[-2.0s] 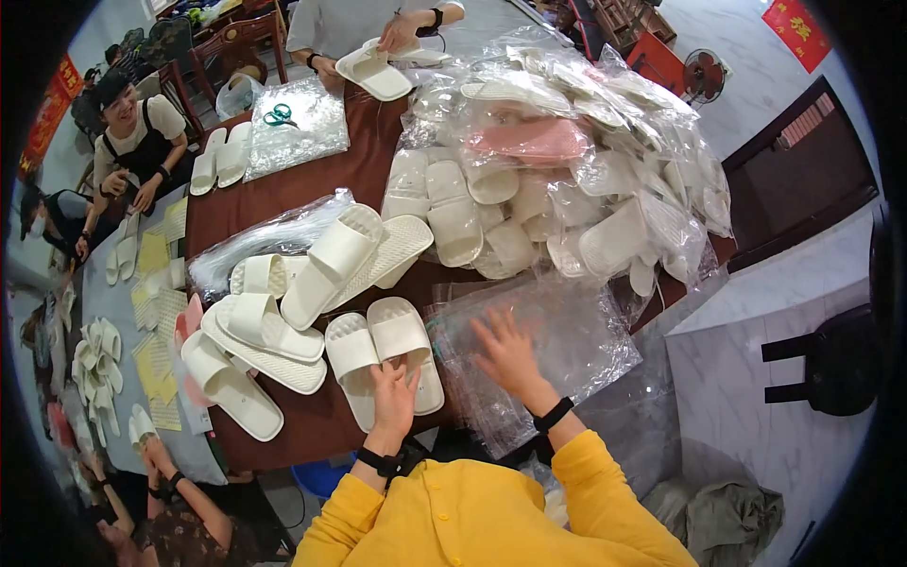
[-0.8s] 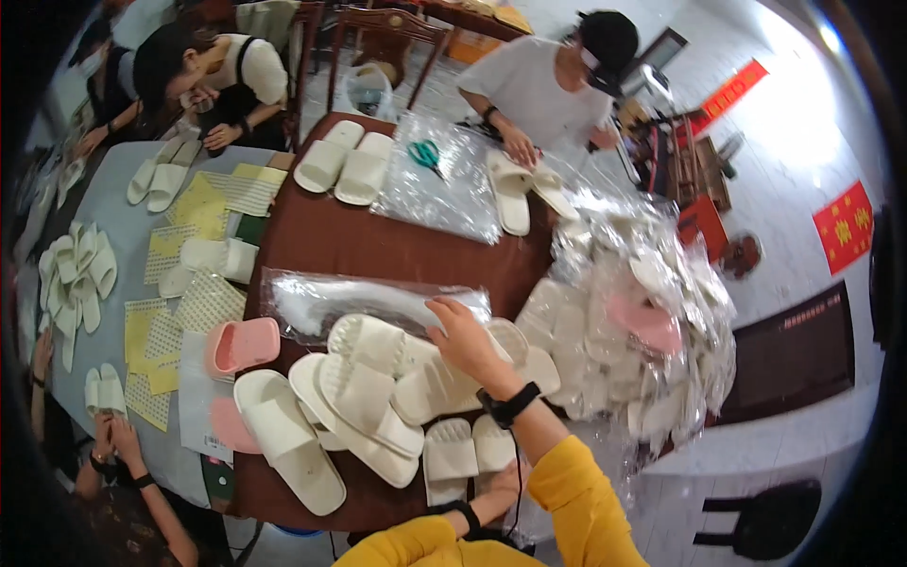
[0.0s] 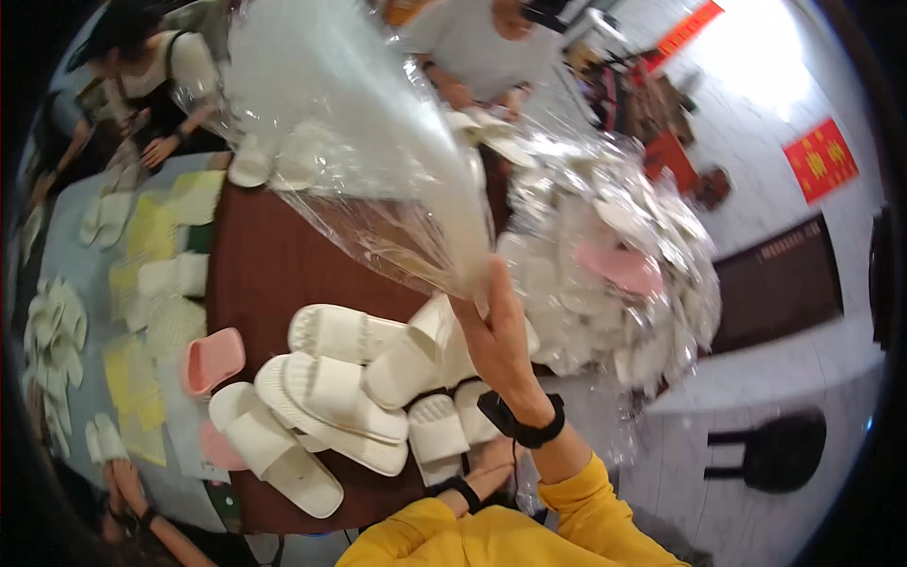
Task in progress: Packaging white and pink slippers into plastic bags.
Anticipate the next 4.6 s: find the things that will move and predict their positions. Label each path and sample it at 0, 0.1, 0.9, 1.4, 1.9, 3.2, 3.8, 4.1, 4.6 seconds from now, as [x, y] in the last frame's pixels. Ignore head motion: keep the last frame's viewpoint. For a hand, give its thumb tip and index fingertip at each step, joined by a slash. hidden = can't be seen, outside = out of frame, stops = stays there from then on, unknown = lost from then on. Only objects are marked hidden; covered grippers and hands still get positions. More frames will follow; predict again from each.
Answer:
clear bag of white plastic ties: [376, 135] [479, 150] [579, 364] [541, 394] [539, 399] [538, 410] [533, 404] [532, 400] [546, 410]
white slipper: [478, 411] [470, 407] [473, 419] [487, 432] stops
white slipper: [411, 354] [411, 354] [411, 354] [411, 354] [413, 335] [351, 323] stops
white slipper: [461, 347] [461, 347] [461, 347] [461, 347] [471, 317] [406, 304] stops
thin white plastic tie: hidden hidden hidden hidden hidden [579, 439] [575, 466] [572, 484] [563, 525]
left hand: [516, 449]/[519, 440] [511, 449]/[516, 438] [493, 451]/[509, 433] [498, 431]/[505, 423] [445, 367]/[454, 351] [500, 428]/[532, 409] [507, 420]/[528, 401] [509, 422]/[530, 399] [546, 527]/[551, 520]
right hand: [456, 294]/[465, 261] [529, 359]/[546, 317] [575, 420]/[564, 410] [512, 415]/[517, 386] [529, 404]/[523, 383] [579, 446]/[578, 439] [670, 477]/[668, 479] [731, 503]/[727, 504] [592, 523]/[601, 506]

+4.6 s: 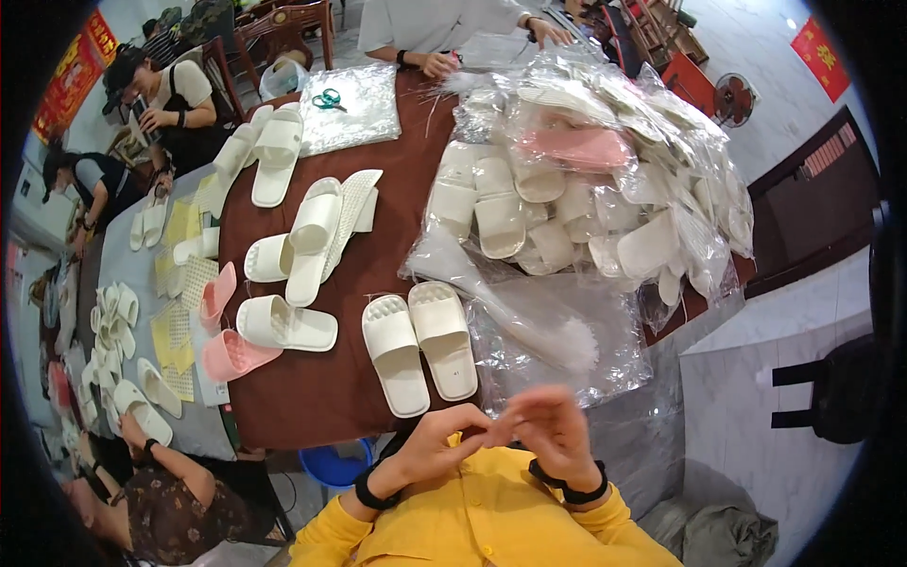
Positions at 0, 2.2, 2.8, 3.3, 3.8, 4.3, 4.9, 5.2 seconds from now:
thin white plastic tie: [490, 430] [424, 380] [427, 355] [422, 302] [422, 288] [387, 299] [371, 314] [377, 305]
left hand: [487, 438]/[494, 429] [408, 381]/[403, 378] [414, 365]/[409, 367] [414, 362]/[409, 360] [409, 366]/[404, 366] [409, 369]/[397, 362] [414, 367]/[404, 364] [397, 382]/[395, 367]
right hand: [515, 426]/[517, 395] [449, 374]/[446, 373] [444, 365]/[436, 355] [437, 300]/[435, 296] [443, 295]/[439, 285] [403, 317]/[383, 285] [365, 327]/[366, 319] [377, 310]/[381, 306]

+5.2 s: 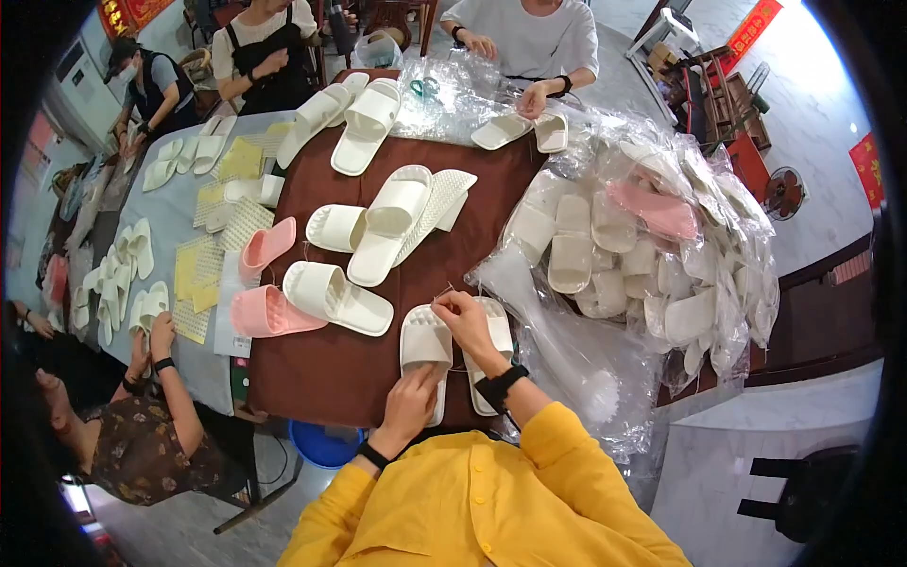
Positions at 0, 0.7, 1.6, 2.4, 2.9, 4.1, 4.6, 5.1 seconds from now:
thin white plastic tie: [435, 303] [442, 314] [452, 320] [451, 330] [455, 329] [452, 321] [425, 318] [439, 316]
left hand: [435, 383]/[438, 368] [437, 321]/[437, 318] [444, 331]/[445, 325] [449, 334]/[448, 330] [443, 331]/[442, 328] [421, 317]/[422, 317] [421, 318]/[422, 318] [428, 309]/[427, 309]
right hand: [434, 308]/[438, 305] [446, 321]/[452, 309] [462, 324]/[460, 317] [454, 341]/[458, 334] [469, 336]/[472, 327] [494, 341]/[485, 324] [480, 307]/[481, 297] [457, 321]/[468, 321]

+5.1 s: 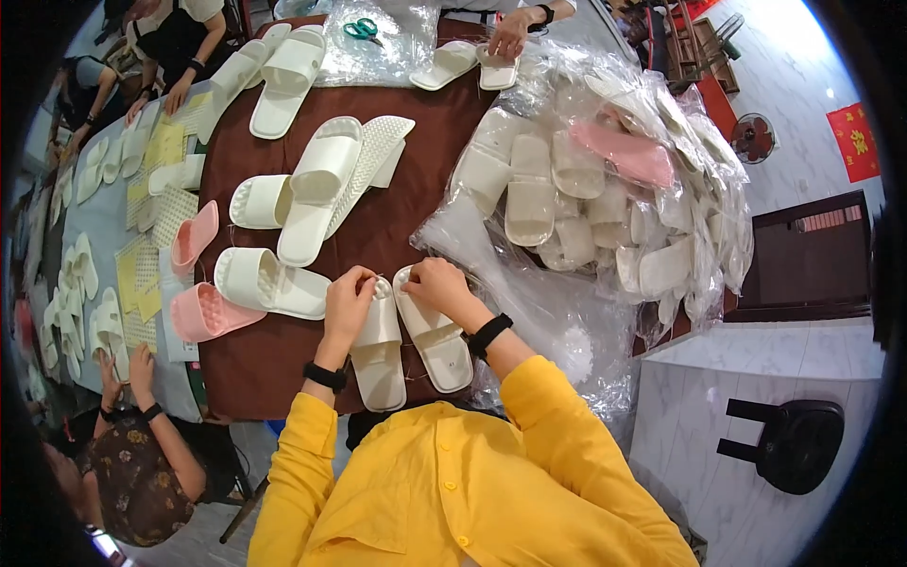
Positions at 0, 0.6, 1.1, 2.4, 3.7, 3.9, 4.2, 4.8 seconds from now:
thin white plastic tie: [387, 283] [364, 286] [366, 285] [408, 287] [397, 276] [389, 277] [391, 276] [400, 275]
left hand: [373, 279]/[373, 279] [356, 279]/[359, 280] [358, 280]/[360, 280] [401, 291]/[408, 288] [389, 276]/[392, 275] [382, 277]/[385, 275] [384, 277]/[389, 270] [392, 282]/[395, 279]
right hand: [407, 287]/[419, 285] [465, 360]/[457, 352] [453, 371]/[449, 362] [426, 344]/[425, 329] [411, 294]/[409, 275] [396, 290]/[397, 271] [395, 287]/[395, 270] [412, 274]/[405, 258]

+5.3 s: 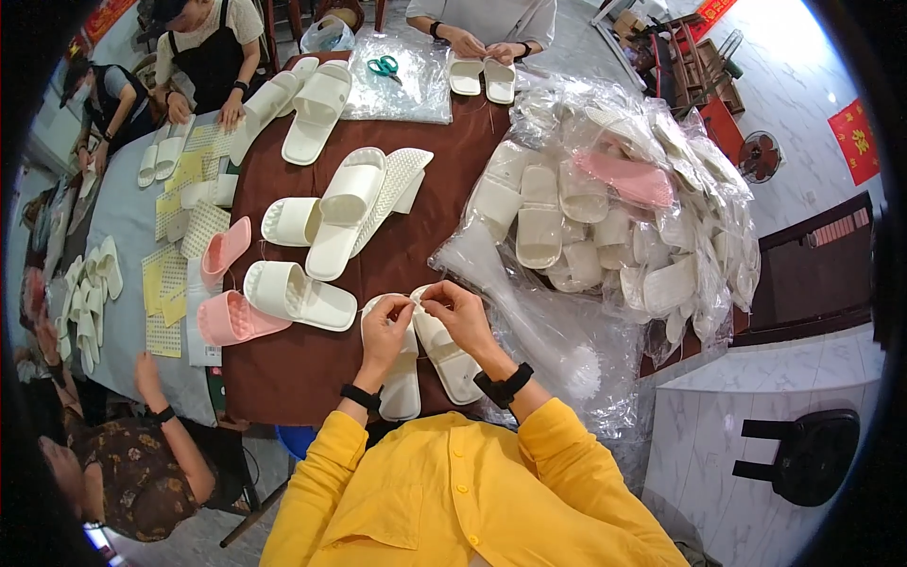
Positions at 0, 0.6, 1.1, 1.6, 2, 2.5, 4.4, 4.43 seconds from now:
white slipper: [346, 213] [346, 213] [346, 213] [346, 213] [346, 213] [346, 213] [332, 179] [335, 179]
white slipper: [397, 186] [397, 186] [397, 186] [397, 186] [397, 186] [397, 186] [369, 174] [369, 175]
left hand: [410, 307]/[410, 303] [416, 312]/[416, 306] [416, 312]/[417, 308] [418, 315]/[417, 311] [418, 318]/[419, 313] [419, 321]/[419, 317] [324, 233]/[333, 206] [321, 230]/[327, 204]
right hand: [426, 303]/[425, 296] [425, 308]/[425, 299] [426, 308]/[427, 299] [428, 312]/[431, 304] [433, 316]/[434, 309] [429, 317]/[433, 311] [608, 391]/[606, 384] [609, 394]/[608, 387]

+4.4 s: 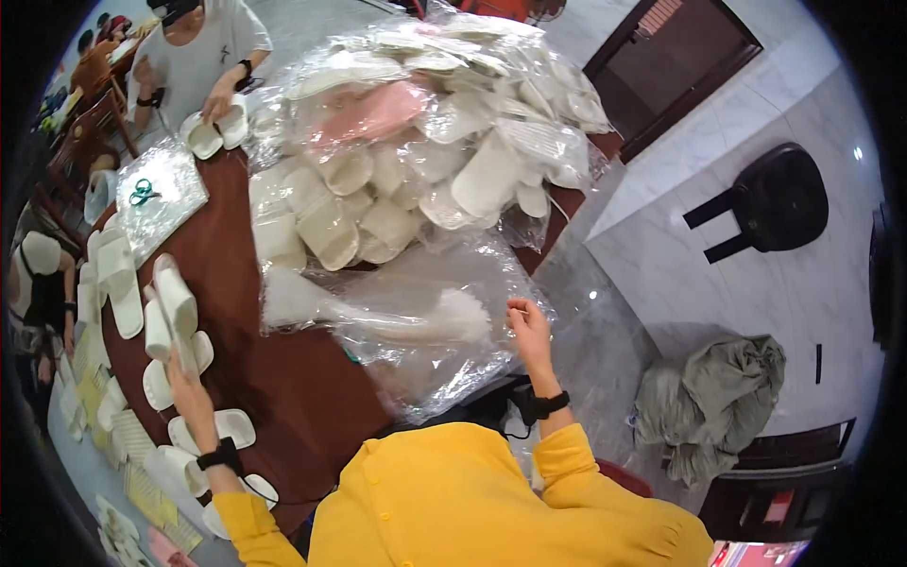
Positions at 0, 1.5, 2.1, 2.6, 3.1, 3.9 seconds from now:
white slipper: [159, 329] [222, 415] [219, 392] [252, 394] [254, 409] [254, 409]
white slipper: [177, 303] [310, 390] stops
thin white plastic tie: [506, 310] [510, 317] [542, 301] [506, 341] [408, 437] [331, 443]
left hand: [184, 372]/[173, 349] [244, 402]/[237, 407] [253, 394]/[249, 400] [293, 408]/[288, 410] [414, 439]/[408, 414] [326, 477]/[319, 481]
right hand: [513, 310]/[509, 304] [516, 304]/[518, 301] [565, 285]/[564, 284] [696, 280]/[686, 278] [437, 434]/[439, 406] [345, 409]/[332, 400]

